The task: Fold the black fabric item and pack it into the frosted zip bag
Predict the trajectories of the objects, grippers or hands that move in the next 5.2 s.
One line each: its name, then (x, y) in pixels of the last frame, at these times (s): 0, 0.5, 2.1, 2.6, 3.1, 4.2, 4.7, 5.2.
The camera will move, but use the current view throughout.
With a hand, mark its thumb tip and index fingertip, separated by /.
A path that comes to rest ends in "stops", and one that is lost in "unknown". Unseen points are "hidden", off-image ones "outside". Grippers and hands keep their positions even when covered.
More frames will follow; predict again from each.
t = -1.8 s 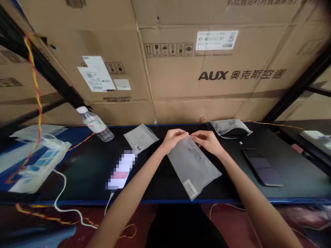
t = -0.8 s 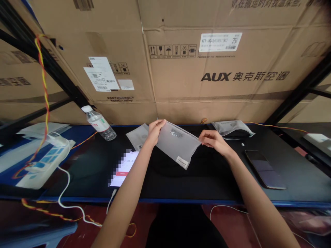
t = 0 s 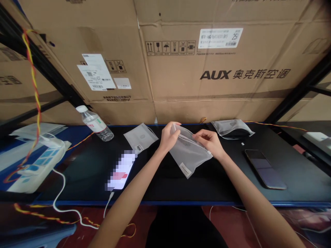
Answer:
frosted zip bag: (189, 152) (190, 127) (181, 134) (179, 133) (175, 125) (173, 124) (173, 126) (173, 126)
black fabric item: (201, 130) (201, 130) (206, 134) (205, 134) (205, 134) (197, 134) stops
left hand: (178, 131)/(181, 126) (195, 130)/(182, 112) (186, 138)/(188, 133) (182, 136)/(184, 133) (173, 131)/(174, 123) (175, 129)/(175, 124) (177, 130)/(177, 126) (180, 131)/(181, 130)
right hand: (193, 135)/(196, 140) (199, 135)/(198, 136) (199, 137)/(207, 138) (198, 135)/(201, 132) (206, 131)/(207, 128) (193, 138)/(198, 137) (196, 137)/(200, 137) (193, 136)/(200, 133)

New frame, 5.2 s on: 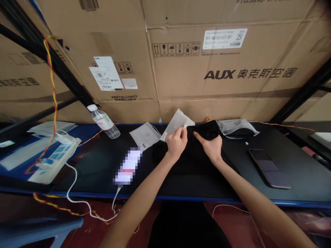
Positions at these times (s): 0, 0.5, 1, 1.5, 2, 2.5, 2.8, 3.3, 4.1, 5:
frosted zip bag: (177, 125) (180, 118) (180, 123) (177, 121) (185, 116) (187, 120) (182, 123) (183, 123) (189, 122) (183, 122)
black fabric item: (203, 133) (206, 132) (204, 132) (201, 133) (207, 130) (210, 131) (204, 132) (204, 132) (205, 136) (199, 136)
left hand: (185, 129)/(185, 128) (193, 133)/(192, 122) (188, 133)/(192, 127) (186, 134)/(191, 124) (183, 133)/(189, 123) (187, 138)/(191, 126) (188, 139)/(191, 126) (192, 138)/(192, 127) (168, 129)/(170, 126) (187, 131)/(184, 126)
right hand: (196, 134)/(204, 131) (199, 131)/(201, 126) (196, 136)/(200, 129) (193, 136)/(197, 129) (200, 132)/(205, 127) (202, 130)/(207, 127) (195, 135)/(199, 129) (199, 133)/(201, 129) (202, 132)/(206, 129) (196, 136)/(198, 128)

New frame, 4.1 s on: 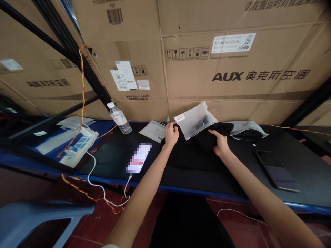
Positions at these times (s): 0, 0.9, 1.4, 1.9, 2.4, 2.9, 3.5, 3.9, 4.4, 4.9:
frosted zip bag: (195, 121) (190, 120) (196, 122) (201, 116) (198, 118) (198, 122) (195, 121) (197, 119) (191, 124) (194, 123)
black fabric item: (211, 134) (205, 134) (207, 131) (211, 130) (212, 129) (210, 131) (208, 129) (206, 130) (205, 134) (203, 134)
left hand: (176, 126)/(177, 124) (194, 128)/(191, 124) (204, 133)/(201, 128) (197, 127)/(196, 127) (196, 134)/(194, 133) (196, 136)/(193, 136) (201, 132)/(199, 129) (196, 127)/(199, 127) (192, 127)/(191, 126) (200, 131)/(198, 128)
right hand: (208, 130)/(212, 127) (202, 133)/(204, 127) (205, 130)/(206, 130) (209, 126)/(211, 125) (206, 131)/(207, 128) (205, 133)/(209, 132) (201, 133)/(203, 129) (204, 129)/(207, 124) (215, 123)/(204, 125) (208, 127)/(202, 130)

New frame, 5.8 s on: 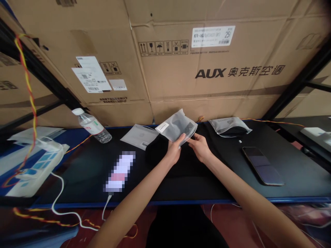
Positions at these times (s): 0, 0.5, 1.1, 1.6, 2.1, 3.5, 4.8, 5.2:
frosted zip bag: (177, 127) (176, 131) (180, 132) (176, 132) (184, 142) (178, 139) stops
black fabric item: (180, 130) (180, 134) (183, 135) (178, 135) (184, 147) (179, 143) stops
left hand: (186, 134)/(182, 129) (180, 134)/(180, 132) (180, 137)/(173, 126) (176, 139)/(168, 129) (178, 153)/(173, 138) (171, 149)/(171, 145) (172, 148)/(169, 144) (176, 146)/(168, 144)
right hand: (184, 137)/(185, 134) (187, 133)/(187, 134) (192, 133)/(197, 130) (188, 140)/(185, 129) (195, 150)/(197, 146) (191, 149)/(194, 146) (188, 145)/(192, 141) (186, 148)/(185, 139)

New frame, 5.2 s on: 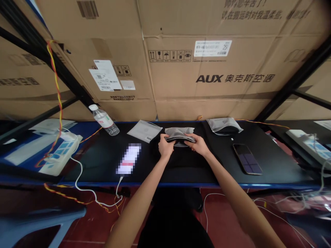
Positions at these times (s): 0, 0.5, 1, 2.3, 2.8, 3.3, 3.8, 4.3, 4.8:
left hand: (176, 141)/(170, 138) (172, 140)/(168, 141) (173, 139)/(166, 133) (168, 140)/(170, 135) (170, 143)/(170, 136) (168, 144)/(170, 136) (168, 144)/(170, 136) stops
right hand: (185, 142)/(184, 135) (187, 139)/(189, 138) (186, 140)/(191, 139) (189, 137)/(193, 134) (177, 143)/(180, 131) (185, 139)/(185, 132) (186, 142)/(187, 132) (169, 147)/(169, 148) (171, 146)/(170, 147)

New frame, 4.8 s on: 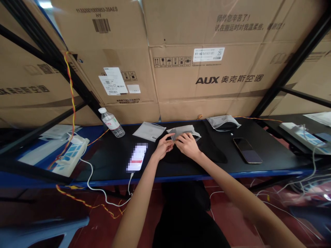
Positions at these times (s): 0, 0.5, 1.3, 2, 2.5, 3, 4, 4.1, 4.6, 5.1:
frosted zip bag: (183, 133) (181, 133) (181, 133) (181, 134) (182, 134) (182, 134) (215, 120) (215, 118) (221, 121) (221, 121)
black fabric item: (184, 135) (181, 136) (182, 135) (182, 136) (183, 138) (183, 137) (215, 124) (216, 121) (222, 124) (222, 124)
left hand: (175, 142)/(175, 134) (173, 141)/(173, 133) (172, 140)/(174, 136) (172, 142)/(174, 139) (176, 135)/(169, 134) (180, 136)/(170, 132) (180, 144)/(179, 143) (180, 148)/(181, 146) (176, 152)/(178, 148) (176, 155)/(176, 145)
right hand: (177, 142)/(175, 144) (185, 142)/(183, 144) (196, 138)/(194, 141) (199, 136)/(197, 138) (199, 137)/(196, 131) (197, 132)/(195, 132) (220, 120)/(222, 123) (225, 118)/(227, 121) (210, 140)/(208, 141) (207, 138)/(207, 137)

